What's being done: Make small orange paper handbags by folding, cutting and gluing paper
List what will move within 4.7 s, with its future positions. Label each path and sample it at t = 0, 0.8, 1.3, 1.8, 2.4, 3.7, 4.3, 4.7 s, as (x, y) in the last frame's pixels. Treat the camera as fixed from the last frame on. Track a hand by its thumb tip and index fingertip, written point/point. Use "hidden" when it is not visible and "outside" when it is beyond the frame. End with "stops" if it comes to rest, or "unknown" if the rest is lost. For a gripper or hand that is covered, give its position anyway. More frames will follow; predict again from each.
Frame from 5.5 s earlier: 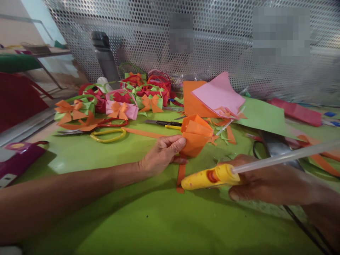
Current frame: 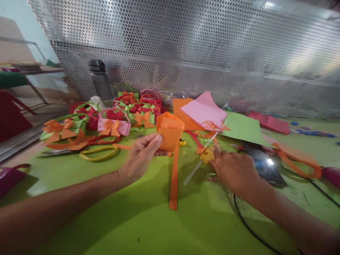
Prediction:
orange paper handbag: (169, 132) (165, 127) (159, 120) (157, 118) (155, 117) (146, 108) (141, 101) (153, 119)
long orange paper strip: (174, 177) (172, 179) (158, 181) (158, 181) (173, 179) (169, 159) (167, 167) (214, 94)
left hand: (163, 138)/(171, 137) (161, 135)/(168, 137) (158, 128)/(163, 135) (154, 126)/(159, 132) (153, 124)/(157, 130) (132, 102)/(136, 104) (131, 95)/(140, 96) (153, 118)/(155, 124)
right hand: (213, 162)/(212, 163) (173, 151)/(176, 149) (160, 160)/(169, 165) (163, 149)/(166, 154) (164, 167)/(169, 168) (169, 157)/(170, 169) (179, 191)/(187, 192) (219, 136)/(212, 139)

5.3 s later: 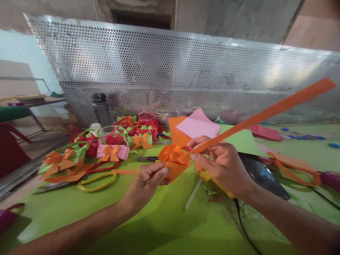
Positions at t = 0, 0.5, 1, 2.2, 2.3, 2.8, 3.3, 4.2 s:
orange paper handbag: (174, 161) (176, 169) (176, 171) (175, 172) (175, 172) (175, 172) (175, 177) (174, 178)
long orange paper strip: (260, 118) (252, 119) (241, 119) (238, 125) (238, 125) (238, 125) (237, 121) (245, 134)
left hand: (173, 170)/(176, 171) (178, 180)/(180, 174) (180, 179)/(180, 177) (181, 178)/(179, 179) (180, 178)/(180, 181) (181, 176)/(178, 181) (184, 177)/(181, 182) (180, 177)/(180, 186)
right hand: (192, 155)/(191, 155) (188, 160)/(184, 159) (186, 163)/(183, 165) (184, 166)/(178, 167) (184, 166)/(178, 167) (183, 167)/(179, 169) (181, 171)/(177, 167) (182, 171)/(178, 163)

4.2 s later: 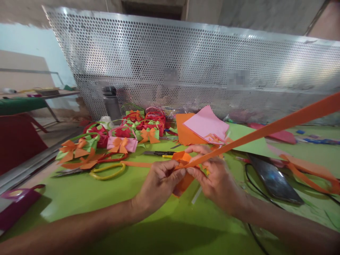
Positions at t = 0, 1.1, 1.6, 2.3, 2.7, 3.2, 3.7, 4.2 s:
orange paper handbag: (183, 173) (181, 184) (183, 187) (182, 176) (180, 176) (177, 170) stops
long orange paper strip: (263, 132) (215, 206) (202, 208) (198, 208) (196, 205) (184, 213) (177, 211) (175, 212)
left hand: (190, 171)/(188, 180) (190, 169)/(186, 184) (188, 165)/(187, 178) (181, 158)/(182, 159) (181, 157)/(182, 155) (182, 158)/(180, 159) stops
right hand: (191, 166)/(187, 158) (198, 167)/(188, 168) (195, 173)/(183, 162) (193, 181)/(182, 164) (189, 181)/(181, 163) (183, 187)/(175, 168) (182, 187)/(172, 171) (179, 190)/(171, 173)

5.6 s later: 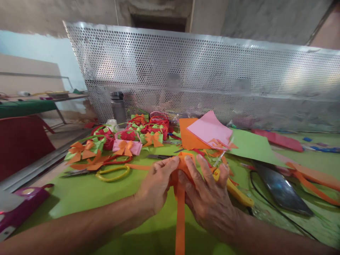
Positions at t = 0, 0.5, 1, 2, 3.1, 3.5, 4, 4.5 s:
orange paper handbag: (183, 172) (182, 172) (177, 165) (175, 152) (163, 136) (141, 115) (133, 113) (126, 105)
long orange paper strip: (181, 215) (189, 209) (188, 204) (195, 186) (179, 159) (166, 140) (151, 138) (150, 133)
scissors with red and yellow handles: (102, 170) (102, 170) (102, 170) (102, 170) (102, 170) (102, 170) (102, 170) (96, 176)
left hand: (184, 159)/(182, 166) (185, 159)/(184, 160) (174, 147)/(174, 150) (180, 154)/(182, 153) (169, 141)/(169, 139) (149, 119)/(147, 117) (139, 118)/(138, 115) (132, 108)/(133, 107)
right hand: (182, 191)/(179, 172) (190, 184)/(181, 175) (192, 187)/(182, 189) (200, 174)/(192, 174) (189, 175)/(196, 184) (180, 179)/(185, 187) (120, 175)/(117, 173) (113, 174)/(111, 166)

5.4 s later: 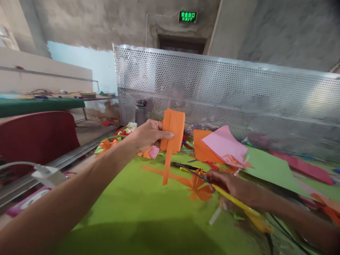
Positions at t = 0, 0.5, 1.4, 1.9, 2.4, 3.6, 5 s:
orange paper handbag: (173, 131) (176, 134) (183, 146) (184, 147) (185, 149) (185, 143) (186, 158)
long orange paper strip: (168, 163) (169, 167) (172, 184) (171, 186) (172, 187) (163, 202) (163, 202)
scissors with red and yellow handles: (218, 187) (216, 188) (212, 188) (209, 188) (209, 188) hidden (182, 242)
loose orange paper bow: (199, 187) (186, 206) stops
left hand: (177, 138)/(174, 139) (180, 141)/(176, 140) (188, 154)/(184, 153) (185, 154)/(185, 153) (186, 156)/(185, 155) (191, 148)/(189, 146) (190, 159)/(193, 156)
right hand: (212, 202)/(205, 186) (210, 207)/(206, 191) (208, 204)/(206, 194) (204, 204)/(206, 195) (203, 205)/(209, 196) unknown

